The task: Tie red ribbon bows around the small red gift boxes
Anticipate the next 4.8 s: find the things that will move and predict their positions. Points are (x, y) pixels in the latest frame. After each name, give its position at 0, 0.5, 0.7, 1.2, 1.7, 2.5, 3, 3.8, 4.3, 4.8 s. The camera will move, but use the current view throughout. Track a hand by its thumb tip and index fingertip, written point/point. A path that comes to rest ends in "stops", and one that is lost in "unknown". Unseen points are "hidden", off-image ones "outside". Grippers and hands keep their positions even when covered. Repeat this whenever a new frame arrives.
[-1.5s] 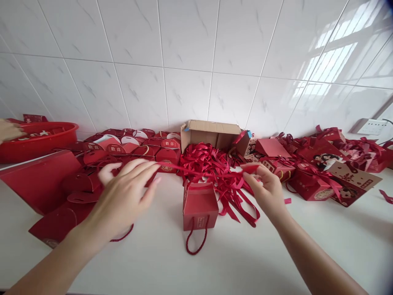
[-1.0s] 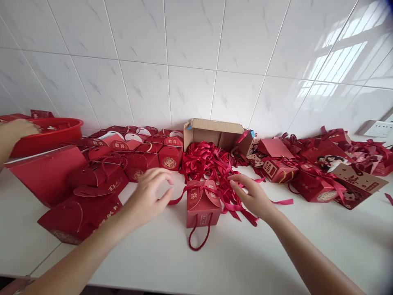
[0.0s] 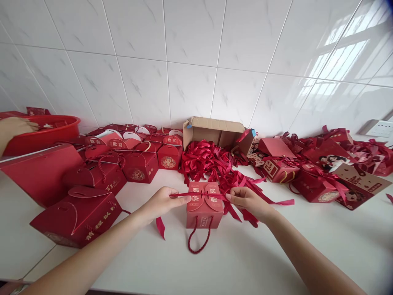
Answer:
red satin ribbon: (204, 194) (205, 194) (204, 193) (204, 194) (206, 195) (214, 191) (207, 189) (202, 192) (208, 182) (207, 186)
left hand: (194, 197)/(186, 206) (194, 197)/(183, 203) (200, 194)/(195, 197) (202, 196)/(201, 197) (188, 190)/(191, 199) (210, 196)/(202, 186) (196, 191)/(195, 182) (190, 194)/(179, 196) (218, 169)/(224, 171) (208, 189)/(205, 187)
right hand: (225, 194)/(237, 202) (222, 191)/(232, 203) (212, 197)/(219, 202) (205, 205)/(215, 202) (221, 194)/(231, 201) (231, 181)/(233, 199) (209, 189)/(209, 195) (206, 188)/(206, 191) (202, 195)/(203, 199) (209, 185)/(212, 197)

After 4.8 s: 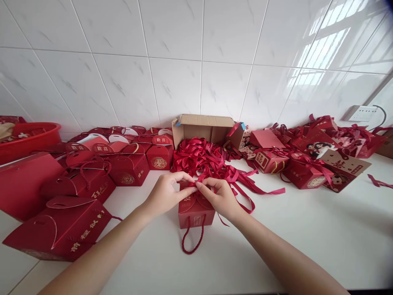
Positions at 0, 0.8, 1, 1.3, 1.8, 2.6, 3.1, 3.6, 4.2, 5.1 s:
small red gift box with rope handle: (196, 208) (196, 209) (195, 210) (194, 210) (195, 218) (194, 218) (191, 220) (194, 218) (200, 215) (202, 217)
red satin ribbon: (196, 184) (195, 187) (194, 187) (195, 186) (198, 199) (199, 215) (197, 213) (199, 214) (202, 201) (204, 202)
left hand: (197, 188)/(194, 186) (193, 188)/(190, 190) (193, 185)/(191, 186) (194, 192)/(192, 190) (192, 197)/(193, 198) (185, 191)/(187, 195) (192, 208)/(186, 208) (193, 204)/(185, 205) (202, 198)/(203, 193) (204, 196)/(199, 197)
right hand: (197, 183)/(201, 196) (197, 189)/(196, 193) (195, 190)/(193, 199) (196, 187)/(192, 193) (208, 203)/(201, 190) (203, 210)/(187, 212) (203, 208)/(189, 216) (203, 209)/(191, 215) (206, 201)/(203, 189) (213, 192)/(213, 196)

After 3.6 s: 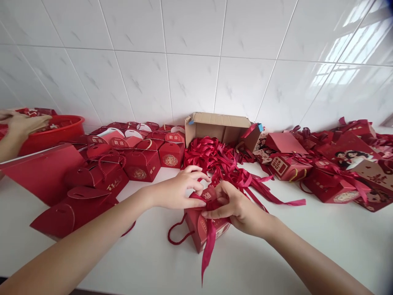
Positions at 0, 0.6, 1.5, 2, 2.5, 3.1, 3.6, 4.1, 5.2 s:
small red gift box with rope handle: (206, 223) (219, 215) (221, 217) (215, 217) (213, 218) (215, 217) (215, 217) (213, 216) hidden
red satin ribbon: (211, 220) (226, 196) (229, 197) (220, 195) (216, 197) (219, 197) (218, 199) (218, 199) hidden
left hand: (205, 208)/(196, 208) (215, 203)/(216, 198) (217, 200)/(212, 201) (215, 203)/(209, 203) (215, 203)/(211, 203) (215, 205)/(210, 206) (215, 210)/(209, 209) (212, 208)/(207, 206) (194, 183)/(189, 160)
right hand: (216, 215)/(202, 220) (220, 206)/(217, 193) (227, 197)/(226, 201) (224, 189)/(223, 197) (221, 206)/(215, 206) (224, 203)/(223, 207) (225, 208)/(224, 205) (226, 206)/(226, 203) unknown

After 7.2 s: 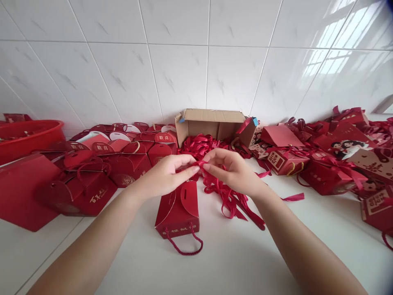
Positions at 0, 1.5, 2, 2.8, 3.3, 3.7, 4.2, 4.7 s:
dark red gift box with gold lettering: (179, 211) (179, 211) (179, 211) (179, 210) (179, 211) (177, 211) (179, 211) (198, 203)
red satin ribbon: (201, 165) (221, 131) (223, 157) (226, 193) (222, 195) (212, 198) (219, 174) (221, 205)
left hand: (200, 166)/(201, 170) (121, 148)/(121, 143) unknown
right hand: (206, 165)/(204, 164) (375, 101)/(355, 102) unknown

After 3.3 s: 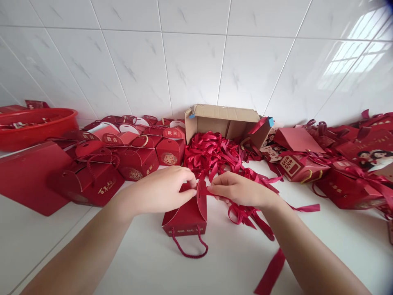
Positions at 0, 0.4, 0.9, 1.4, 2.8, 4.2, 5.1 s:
dark red gift box with gold lettering: (185, 213) (185, 214) (185, 213) (206, 207) (205, 210) stops
red satin ribbon: (233, 201) (223, 204) (235, 180) (231, 211) (237, 221) (205, 190) (194, 180)
left hand: (193, 191)/(190, 197) (201, 180)/(195, 190) (178, 208)/(157, 211) (190, 182)/(194, 181) (192, 182)/(188, 190) (191, 182)/(191, 188) (170, 153)/(171, 153)
right hand: (207, 189)/(225, 198) (204, 179)/(202, 182) (311, 136)/(307, 150) (208, 181)/(214, 195) (207, 194)/(218, 204) (209, 187)/(211, 199) (210, 177)/(210, 185)

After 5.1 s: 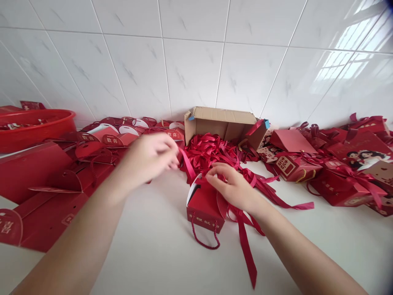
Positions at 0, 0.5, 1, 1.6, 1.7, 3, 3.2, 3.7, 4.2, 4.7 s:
dark red gift box with gold lettering: (206, 206) (209, 210) (209, 210) (212, 191) (217, 189) (214, 225) (214, 226) (197, 246) (190, 253) (190, 253)
red satin ribbon: (195, 179) (211, 188) (214, 190) (229, 174) (235, 172) (216, 196) (215, 196) (201, 210) (192, 215) (192, 220)
left hand: (172, 152)/(173, 153) (184, 183)/(192, 177) (182, 223)/(178, 235) (189, 188)/(192, 168) (192, 173)/(191, 158) (171, 180)/(168, 177) (165, 169)/(160, 169) (152, 147)/(146, 142) (166, 114)/(166, 123) (173, 127)/(170, 136)
right hand: (211, 175)/(210, 183) (235, 212)/(242, 217) (239, 204)/(238, 221) (249, 173)/(244, 176) (251, 170)/(247, 170) (271, 175)/(272, 174) (280, 169)/(280, 172) (277, 156)/(273, 159) (235, 126)/(230, 137) (245, 117)/(244, 126)

